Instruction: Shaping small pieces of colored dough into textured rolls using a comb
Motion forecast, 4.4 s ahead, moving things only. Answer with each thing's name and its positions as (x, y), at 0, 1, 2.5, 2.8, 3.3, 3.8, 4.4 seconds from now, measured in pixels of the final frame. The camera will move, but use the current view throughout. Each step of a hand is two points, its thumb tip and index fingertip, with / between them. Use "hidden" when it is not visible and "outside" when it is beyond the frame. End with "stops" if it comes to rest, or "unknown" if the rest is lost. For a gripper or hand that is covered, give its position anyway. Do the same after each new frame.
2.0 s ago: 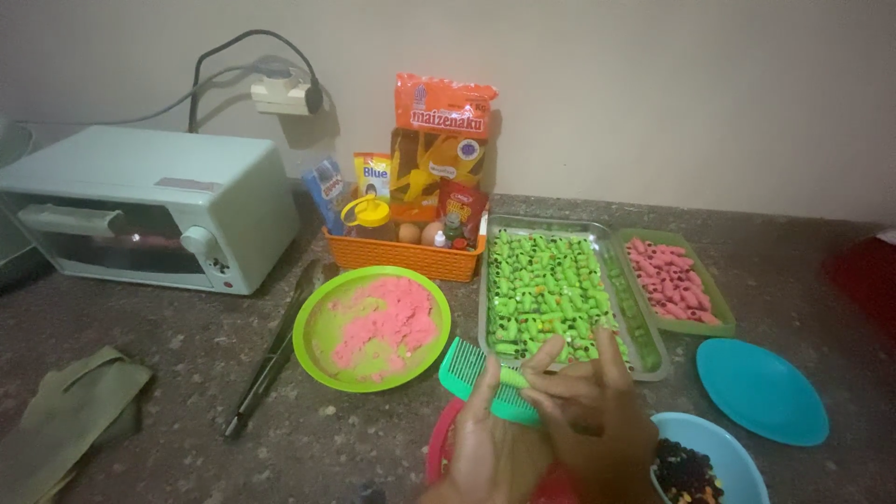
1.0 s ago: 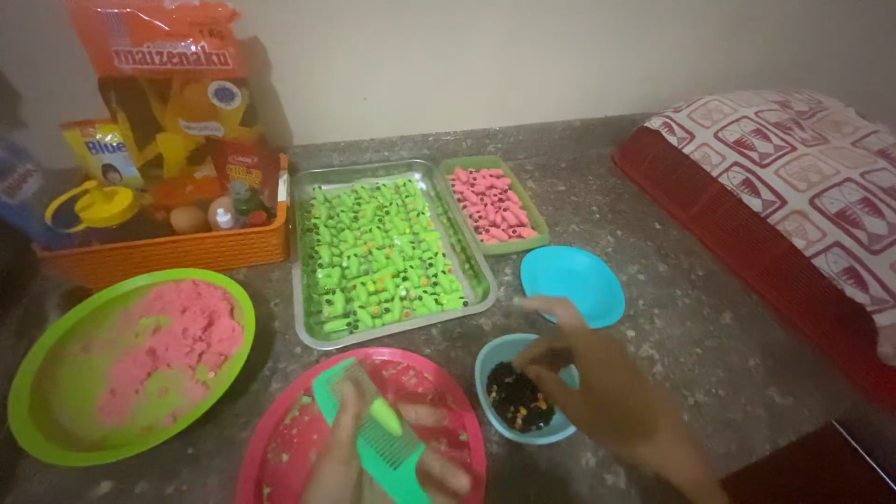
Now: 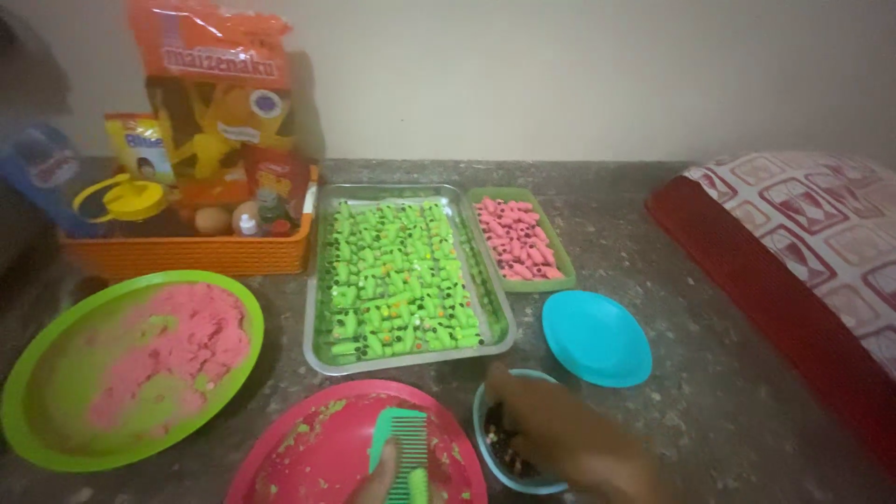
green plastic comb: (403, 469) (450, 434) (441, 435) (441, 435) (428, 426) (413, 440) (424, 428)
small green dough roll: (419, 486) (466, 455) (455, 456) (457, 456) (446, 418) (407, 408) hidden
left hand: (389, 444)/(437, 465) (454, 415)/(497, 441) (449, 416)/(476, 459) (454, 409)/(481, 430) (435, 396)/(485, 413) (419, 394)/(449, 400) (408, 380)/(457, 383)
right hand: (512, 408)/(497, 415) (481, 432)/(490, 414) (517, 381)/(510, 410) (530, 412)/(507, 394) (465, 412)/(480, 367) (428, 388)/(403, 359) (425, 395)/(399, 369)

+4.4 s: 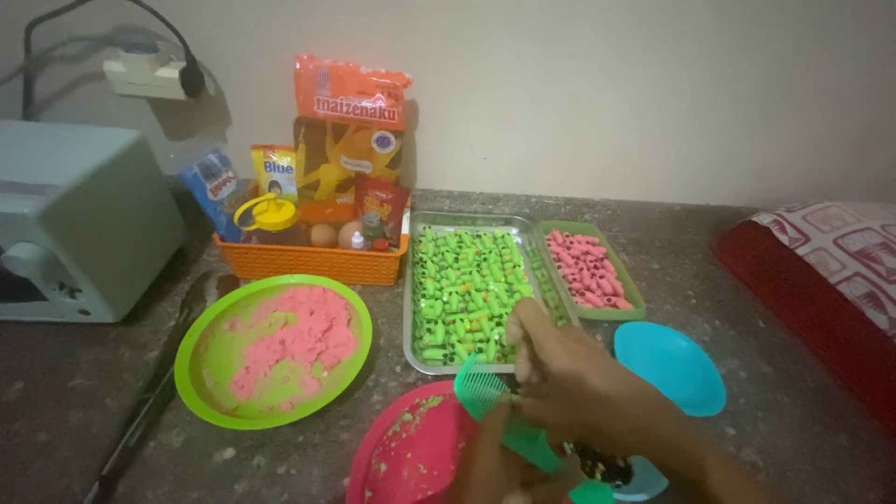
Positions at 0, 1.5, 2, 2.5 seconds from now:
green plastic comb: (521, 428) (492, 406) (505, 408) (511, 411)
small green dough roll: hidden (504, 393) (521, 398) (525, 401)
left hand: (508, 384)/(549, 392) (536, 348)/(478, 392) (499, 385)/(554, 368) (507, 389)/(561, 371)
right hand: (533, 393)/(517, 366) (535, 417)/(525, 383) (546, 417)/(606, 325) (541, 413)/(593, 317)

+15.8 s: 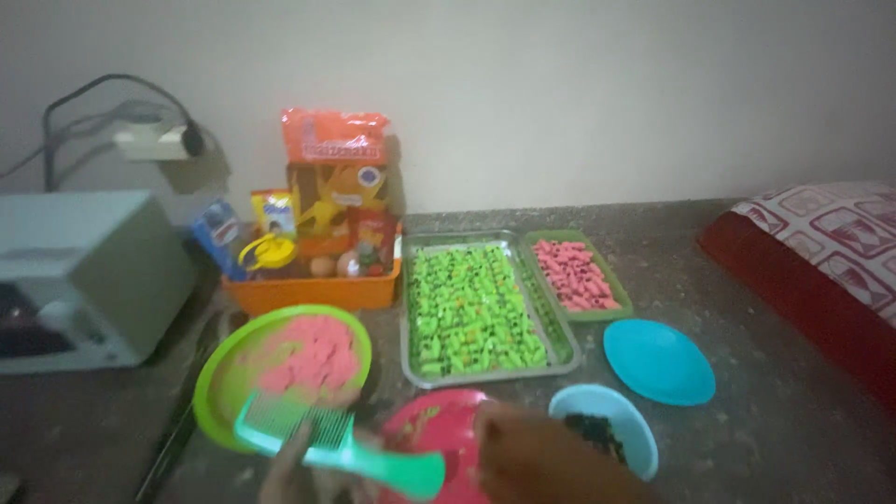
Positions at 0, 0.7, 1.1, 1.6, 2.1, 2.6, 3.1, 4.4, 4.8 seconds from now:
green plastic comb: (340, 448) (376, 350) (372, 353) (332, 372) (388, 388) (387, 397) (381, 383) (376, 383) (383, 389)
large pink-red plastic bowl: (455, 462) (455, 462) (455, 462) (455, 462) (466, 473) (464, 475) (457, 470) (449, 478) (458, 484)
left hand: (305, 425)/(360, 411) (351, 335)/(382, 314) (344, 337)/(379, 319) (360, 346)/(359, 365) (396, 401)/(380, 423) (411, 403)/(397, 424) (385, 392)/(403, 404) (382, 398)/(397, 398) (381, 407)/(398, 407)
right hand: (489, 476)/(520, 468) (459, 419)/(456, 435) (445, 417)/(434, 404) (445, 447)/(431, 461) (443, 457)/(457, 389) (434, 419)/(411, 488) outside/(390, 431) outside/(399, 484) (460, 489)/(421, 407)

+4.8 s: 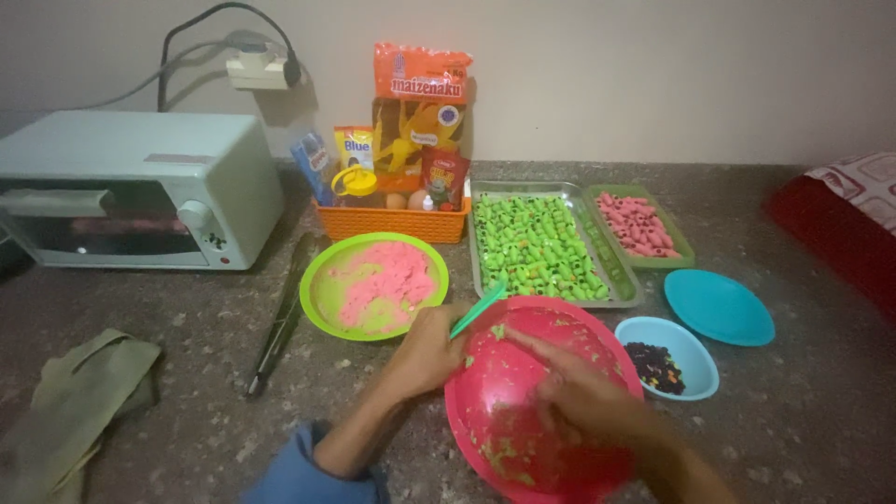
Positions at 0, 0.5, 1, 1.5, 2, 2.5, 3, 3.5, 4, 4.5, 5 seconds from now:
green plastic comb: (469, 316) (463, 313) (466, 317) (467, 318) (469, 314) (466, 321) (469, 322) (475, 330) (480, 333) (468, 322) (470, 325)
large pink-red plastic bowl: (545, 399) (539, 396) (540, 403) (534, 397) (525, 403) (516, 412) (518, 417) (516, 420) (523, 416) (525, 397) (525, 408)
left hand: (468, 332)/(484, 333) (472, 323)/(482, 331) (471, 328)/(494, 318) (455, 340)/(472, 329) (459, 333)/(470, 332) (477, 330)/(474, 329) (474, 335)/(479, 329) (460, 342)/(476, 326) (446, 351)/(471, 337) (457, 337)/(458, 331) (464, 341)/(465, 335)
right hand: (554, 397)/(506, 332) (504, 427)/(471, 353) (531, 417)/(482, 383) (550, 454)/(539, 417) (557, 350)/(565, 361) (550, 323)/(528, 334) (536, 339)/(541, 329) (572, 323)/(539, 331) (628, 412)/(573, 355) (637, 466)/(609, 400) (575, 387)/(541, 361)

